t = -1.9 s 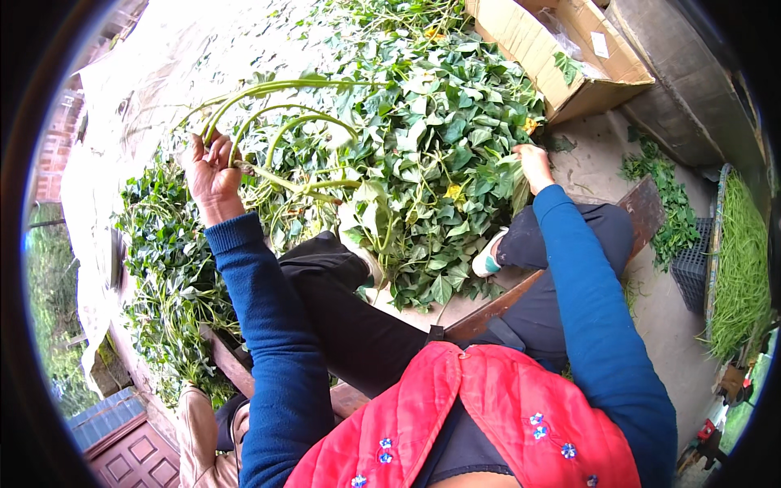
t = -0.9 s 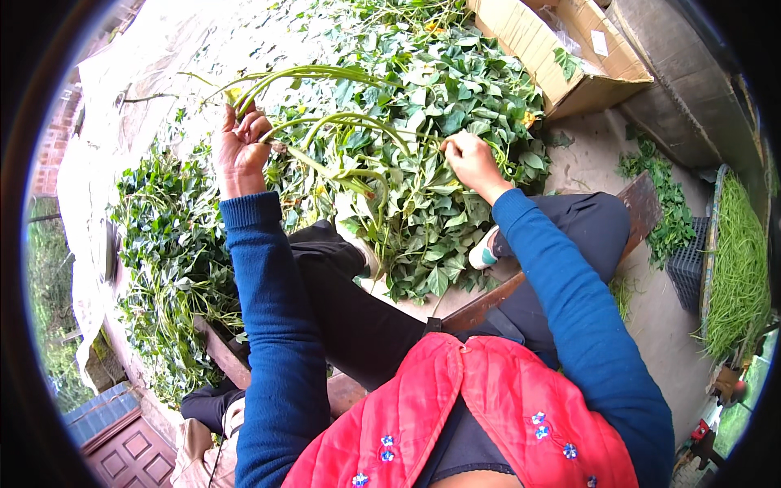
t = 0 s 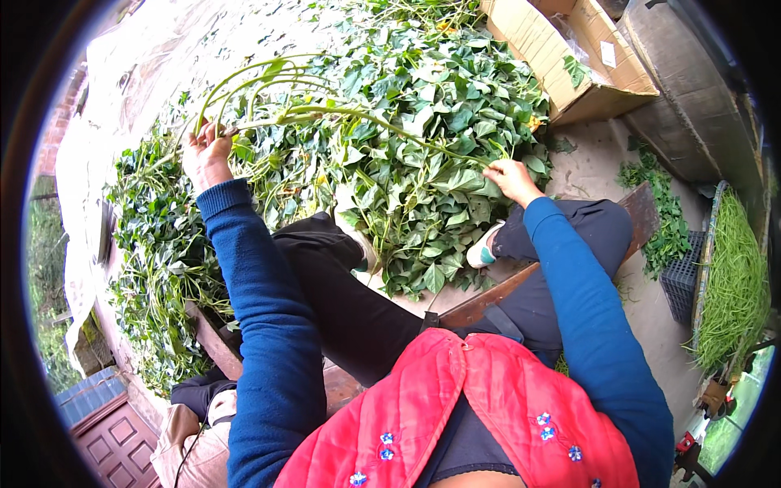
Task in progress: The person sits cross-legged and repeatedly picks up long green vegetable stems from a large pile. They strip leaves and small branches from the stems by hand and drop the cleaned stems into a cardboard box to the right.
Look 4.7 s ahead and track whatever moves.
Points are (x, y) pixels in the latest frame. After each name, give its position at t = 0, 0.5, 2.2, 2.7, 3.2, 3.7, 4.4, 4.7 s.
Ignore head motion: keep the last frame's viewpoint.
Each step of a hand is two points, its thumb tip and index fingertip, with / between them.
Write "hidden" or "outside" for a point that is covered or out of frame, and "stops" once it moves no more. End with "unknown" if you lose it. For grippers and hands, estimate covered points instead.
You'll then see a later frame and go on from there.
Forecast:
long green vine with side stalks: (287, 112) (294, 108) (430, 100) (398, 105) (411, 118) (412, 119) (417, 123) (406, 115)
bunch of snapped green stalks: hidden hidden hidden (483, 114) (450, 136) (469, 127) (469, 149) (488, 133)
left hand: (184, 134)/(197, 119) (220, 140)/(209, 149) (415, 116)/(424, 100) (395, 103)/(411, 103) (414, 118)/(421, 133) (413, 116)/(424, 127) (430, 133)/(419, 95) (412, 118)/(407, 91)
right hand: (483, 171)/(487, 169) (517, 144)/(511, 152) (458, 125)/(450, 143) (453, 125)/(448, 127) (460, 135)/(449, 127) (454, 138)/(452, 135) (471, 157)/(461, 149) (461, 140)/(461, 132)

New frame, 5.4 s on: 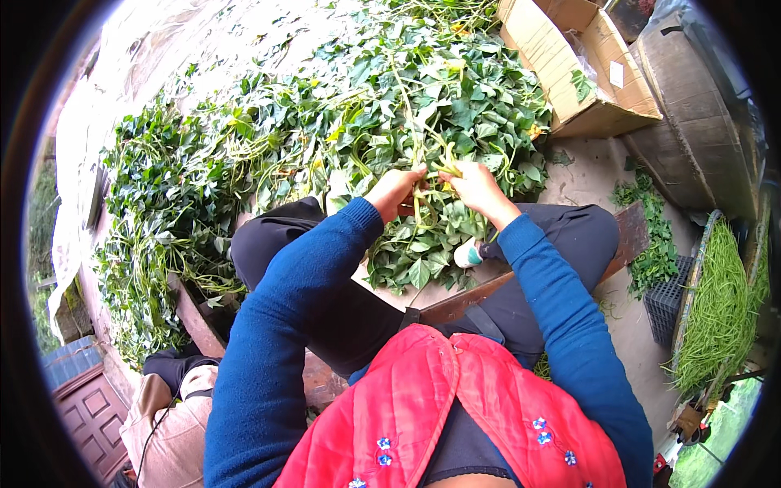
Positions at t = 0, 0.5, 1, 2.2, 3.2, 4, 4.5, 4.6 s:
long green vine with side stalks: (416, 159) (415, 158) (395, 133) (383, 135) (390, 119) hidden hidden hidden
bunch of snapped green stalks: (453, 168) (458, 161) (460, 163) (662, 184) hidden hidden hidden hidden
left hand: (422, 168)/(427, 185) (422, 157)/(427, 174) (399, 123)/(410, 138) (386, 132)/(393, 137) (415, 144)/(420, 152) (228, 212)/(211, 216) (234, 156)/(238, 168) (240, 153)/(245, 163)
right hand: (440, 177)/(441, 173) (445, 163)/(446, 163) (437, 169)/(432, 158) (716, 187)/(705, 183) (530, 151)/(531, 144) (511, 171)/(510, 162) (488, 169)/(484, 160) (486, 171)/(482, 162)

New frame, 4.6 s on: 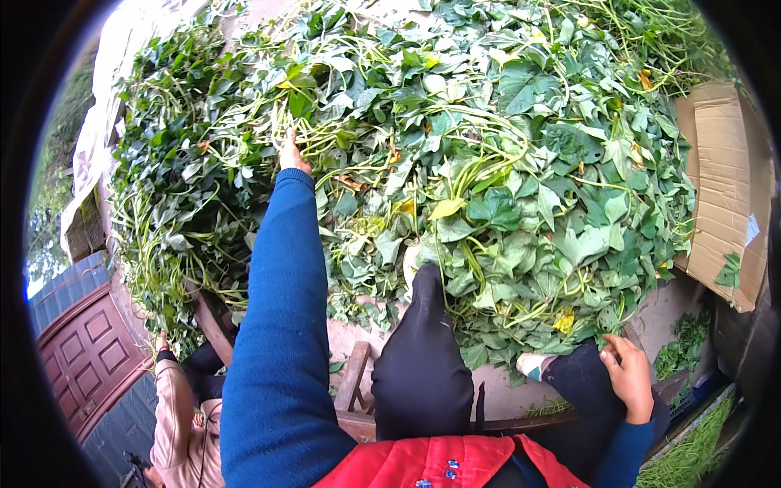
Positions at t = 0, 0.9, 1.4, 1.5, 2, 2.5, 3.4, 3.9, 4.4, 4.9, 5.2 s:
long leafy green vine: (299, 124) (280, 124) (269, 223) (266, 198) (648, 328) (629, 450) hidden hidden hidden (681, 414) (656, 359)
left hand: (296, 125)/(302, 134) (259, 148)/(236, 144) (227, 244)/(234, 252) (226, 243)/(228, 248) (594, 386)/(629, 346) (617, 472)/(620, 462) unknown
right hand: (607, 359)/(610, 341) outside unknown

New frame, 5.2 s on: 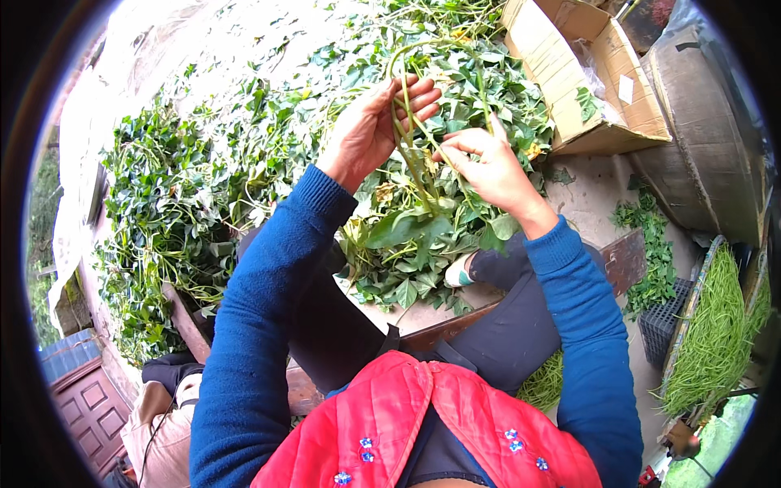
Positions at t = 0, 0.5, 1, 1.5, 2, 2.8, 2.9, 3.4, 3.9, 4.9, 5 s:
long leafy green vine: (403, 104) (375, 90) (368, 80) (407, 98) (378, 92) (367, 99) (369, 92) (342, 90) (345, 87) (328, 79) (322, 77)
left hand: (391, 75)/(420, 76) (351, 57)/(370, 50) (340, 52)/(353, 48) (416, 82)/(427, 88) (367, 68)/(381, 66) (359, 59)/(377, 64) (357, 54)/(376, 60) (309, 53)/(323, 51) (311, 56)/(323, 56) (291, 58)/(310, 60) (282, 59)/(302, 60)
right hand: (447, 151)/(445, 151) (461, 151)/(461, 150) (515, 107)/(511, 101) (446, 134)/(441, 131) (467, 120)/(465, 106) (493, 111)/(487, 114) (508, 103)/(502, 105) (485, 127)/(479, 136) (530, 90)/(525, 91) (481, 114)/(477, 111) (491, 116)/(486, 114)

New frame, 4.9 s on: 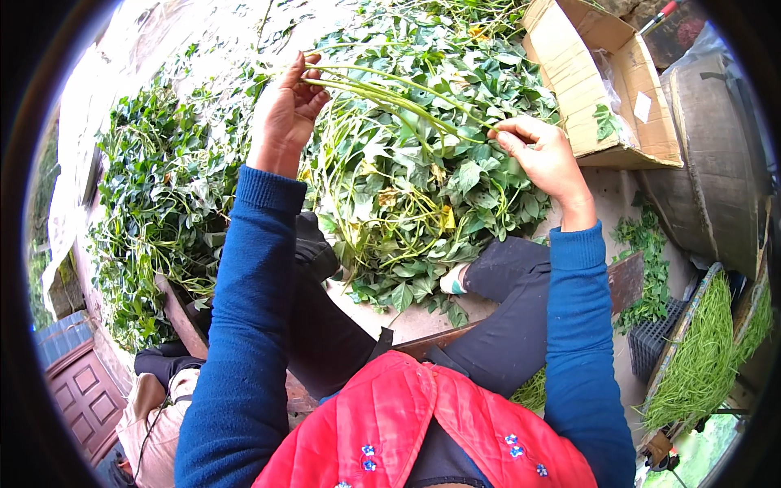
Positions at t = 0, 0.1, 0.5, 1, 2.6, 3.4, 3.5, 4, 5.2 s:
long leafy green vine: (336, 83) (329, 79) (334, 77) (347, 69) (343, 55) (323, 57) (324, 57) (333, 69) (431, 114)
left hand: (295, 55)/(316, 57) (285, 56)/(308, 57) (289, 55)/(311, 55) (294, 54)/(315, 52) (282, 55)/(307, 51) (261, 54)/(285, 47) (262, 53)/(287, 46) (297, 41)/(320, 40) (445, 120)/(419, 128)
right hand: (501, 136)/(497, 131) (511, 138)/(505, 134) (568, 106)/(560, 99) (492, 123)/(477, 115) (454, 139)/(451, 126) (492, 148)/(480, 150) (493, 149)/(484, 151) (510, 147)/(503, 146) (464, 144)/(466, 137)

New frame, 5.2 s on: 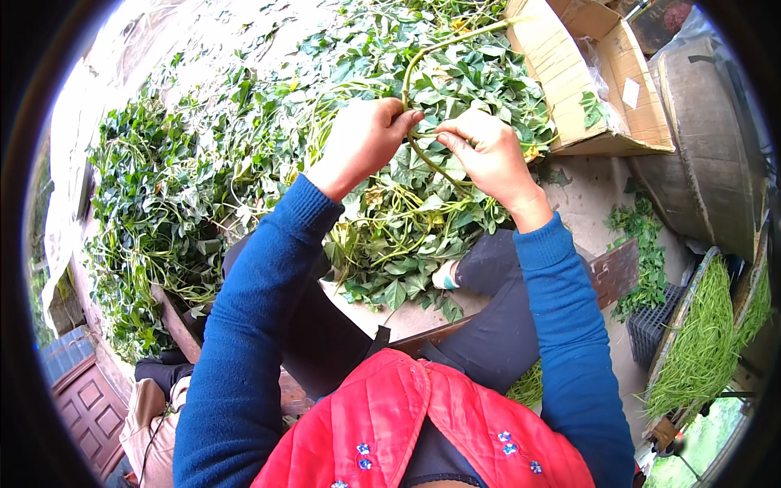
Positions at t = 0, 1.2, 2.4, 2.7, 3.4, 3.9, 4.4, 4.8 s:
long leafy green vine: (406, 110) (382, 75) (419, 111) (408, 112) (402, 104) (413, 123) (395, 92) (406, 118)
small bunch of snapped green stalks: hidden (450, 120) (451, 135) (444, 139) (469, 145) (487, 125) (475, 141) (468, 135)
left hand: (421, 115)/(397, 125) (412, 91)/(413, 97) (420, 106)/(415, 125) (420, 115)/(416, 127) (404, 88)/(409, 106) (422, 120)/(425, 140) (372, 66)/(394, 81) (421, 118)/(413, 132)
right hand: (442, 138)/(443, 131) (424, 119)/(435, 117) (430, 137)/(431, 132) (435, 145)/(428, 137) (425, 141)/(424, 150) (459, 109)/(466, 115) (434, 143)/(428, 150) (435, 138)/(440, 141)

